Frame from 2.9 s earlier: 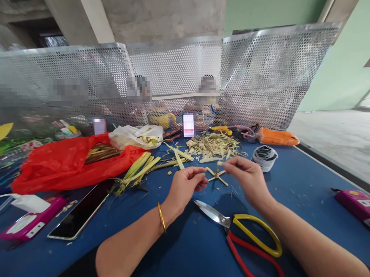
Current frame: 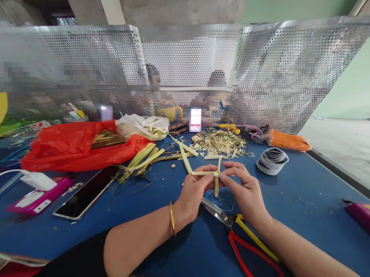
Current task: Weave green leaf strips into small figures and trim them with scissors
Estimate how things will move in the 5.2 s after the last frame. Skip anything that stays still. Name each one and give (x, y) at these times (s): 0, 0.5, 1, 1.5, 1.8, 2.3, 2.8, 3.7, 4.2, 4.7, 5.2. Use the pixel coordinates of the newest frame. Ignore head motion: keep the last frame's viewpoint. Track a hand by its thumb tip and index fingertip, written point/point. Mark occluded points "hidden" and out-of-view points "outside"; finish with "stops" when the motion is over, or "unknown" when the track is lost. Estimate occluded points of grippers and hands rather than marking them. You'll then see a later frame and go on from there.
woven green leaf figure: (216, 174) (218, 176) (218, 177) (214, 173) (217, 176) (219, 179) (220, 179) (219, 180) (215, 184) (216, 186) (212, 188)
left hand: (219, 173)/(218, 169) (222, 175)/(220, 172) (222, 176)/(219, 173) (216, 172)/(214, 168) (221, 175)/(218, 172) (221, 177)/(221, 178) (225, 181)/(220, 179) (224, 177)/(219, 177) (224, 181)/(217, 181) (224, 183)/(220, 183) (221, 183)/(219, 192)
right hand: (221, 174)/(221, 180) (221, 175)/(224, 184) (222, 176)/(223, 185) (217, 187)/(210, 187) (224, 178)/(219, 181) (224, 174)/(226, 178) (224, 174)/(226, 178) (224, 173)/(227, 179) (222, 178)/(220, 177) (223, 180)/(221, 188) (224, 186)/(218, 189)

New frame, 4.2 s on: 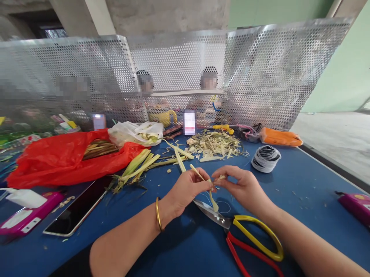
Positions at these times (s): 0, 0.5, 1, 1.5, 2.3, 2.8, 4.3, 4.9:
woven green leaf figure: (209, 186) (209, 189) (206, 191) (197, 179) (199, 184) (205, 195) (201, 184) (210, 209)
left hand: (217, 183)/(211, 183) (217, 185)/(214, 185) (214, 186)/(213, 195) (202, 177)/(202, 184) (204, 180)/(207, 181) (211, 190)/(211, 194) (205, 180)/(201, 181) (220, 208)/(211, 203)
right hand: (216, 180)/(213, 179) (217, 182)/(216, 190) (217, 188)/(212, 191) (216, 187)/(217, 184) (212, 180)/(219, 184) (212, 187)/(216, 186) (208, 187)/(211, 195) (211, 191)/(217, 196)

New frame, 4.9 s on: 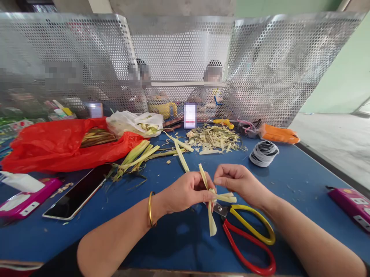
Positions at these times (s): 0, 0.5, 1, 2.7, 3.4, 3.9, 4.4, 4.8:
woven green leaf figure: (211, 197) (201, 172) (209, 189) (198, 172) (199, 171) (194, 166) (209, 198) (197, 168)
left hand: (221, 196)/(212, 192) (203, 172)/(201, 172) (216, 190)/(212, 186) (200, 169)/(202, 170) (200, 170)/(203, 171) (196, 166)/(198, 166) (216, 199)/(211, 194) (199, 168)/(197, 168)
right hand: (212, 181)/(218, 185) (213, 179)/(214, 187) (210, 179)/(218, 186) (241, 156)/(231, 142) (202, 177)/(203, 179) (208, 172)/(215, 179) (212, 174)/(216, 180) (206, 178)/(209, 184)

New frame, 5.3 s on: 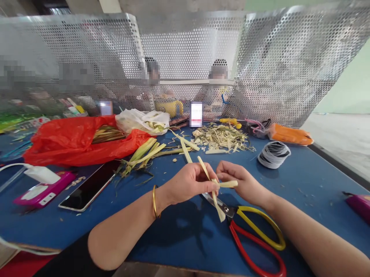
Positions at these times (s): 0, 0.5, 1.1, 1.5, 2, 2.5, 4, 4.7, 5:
woven green leaf figure: (213, 185) (207, 172) (208, 172) (210, 192) (208, 172) (208, 188) (212, 187) (208, 175) (207, 173)
left hand: (222, 188)/(216, 184) (208, 174)/(206, 174) (212, 171)/(208, 172) (215, 193)/(212, 191) (212, 171)/(209, 172) (213, 191)/(211, 190) (217, 183)/(216, 185) (211, 170)/(213, 172) (210, 169)/(212, 170)
right hand: (215, 174)/(222, 181) (218, 180)/(216, 185) (212, 173)/(217, 181) (219, 180)/(219, 187) (212, 172)/(215, 180) (220, 184)/(217, 190) (213, 190)/(208, 181) (211, 191)/(204, 184) (214, 172)/(219, 186)

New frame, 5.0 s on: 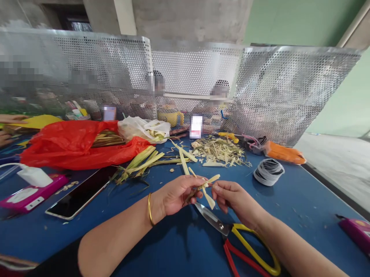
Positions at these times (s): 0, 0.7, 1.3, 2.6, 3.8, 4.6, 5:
woven green leaf figure: (203, 186) (206, 189) (204, 191) (185, 167) (194, 174) (194, 176) (199, 178)
scissors with red and yellow handles: (226, 229) (226, 229) (226, 229) hidden (214, 188) (217, 183) (222, 179)
left hand: (207, 182)/(209, 183) (210, 185)/(212, 184) (210, 186)/(207, 192) (191, 165)/(185, 169) (199, 172)/(196, 177) (200, 171)/(196, 176) (203, 172)/(202, 175)
right hand: (210, 185)/(215, 200) (205, 195)/(207, 198) (215, 186)/(219, 197) unknown

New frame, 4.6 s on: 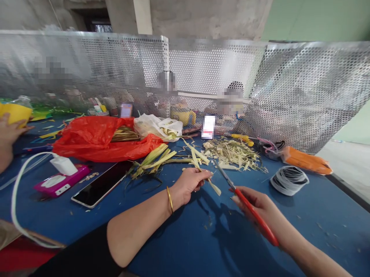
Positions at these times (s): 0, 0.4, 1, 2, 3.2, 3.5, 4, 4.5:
woven green leaf figure: (209, 178) (214, 180) (215, 184) (203, 169) (203, 170) (205, 174) (240, 205) hidden
scissors with red and yellow handles: (234, 188) (241, 185) (236, 193) (244, 190) (241, 188) (243, 182) (241, 199) (235, 202)
left hand: (215, 173)/(210, 179) (218, 175)/(216, 178) (217, 180)/(222, 185) (204, 165)/(205, 163) (205, 164)/(205, 164) (203, 165)/(210, 171) (243, 202)/(244, 206) (234, 175)/(234, 168)
right hand: (230, 200)/(228, 197) (242, 199)/(233, 187) (237, 208)/(228, 196) (243, 212)/(237, 187) (239, 201)/(236, 186) (241, 192)/(242, 181) (243, 208)/(240, 194) (243, 216)/(241, 203)

